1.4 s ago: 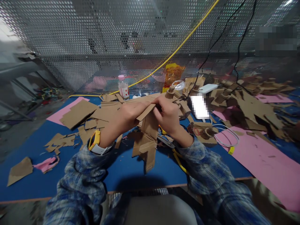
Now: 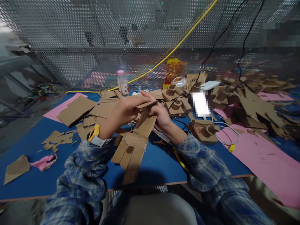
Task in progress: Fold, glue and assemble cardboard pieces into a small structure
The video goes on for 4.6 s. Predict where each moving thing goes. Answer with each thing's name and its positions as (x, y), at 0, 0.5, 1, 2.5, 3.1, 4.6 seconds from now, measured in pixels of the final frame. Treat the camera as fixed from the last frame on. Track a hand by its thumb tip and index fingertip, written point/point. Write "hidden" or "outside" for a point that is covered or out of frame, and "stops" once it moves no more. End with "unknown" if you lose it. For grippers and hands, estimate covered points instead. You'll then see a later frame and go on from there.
brown cardboard structure: (140, 135) (138, 138) (135, 138) (156, 170) (162, 173) (153, 131)
left hand: (143, 107)/(153, 101) (142, 108)/(155, 104) (148, 109)/(154, 104) (159, 123)/(162, 125) (164, 127)/(169, 121) (155, 107)/(153, 101)
right hand: (150, 113)/(138, 94) (150, 115)/(142, 105) (147, 119)/(140, 104) (168, 110)/(138, 129) (172, 112)/(142, 130) (155, 105)/(146, 101)

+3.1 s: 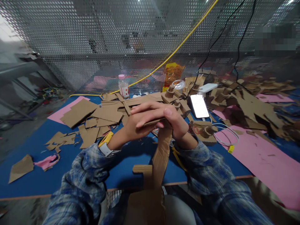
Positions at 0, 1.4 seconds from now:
brown cardboard structure: (158, 167) (152, 131)
left hand: (161, 126)/(166, 121) (153, 108)/(152, 103)
right hand: (166, 111)/(140, 128) (153, 106)/(145, 102)

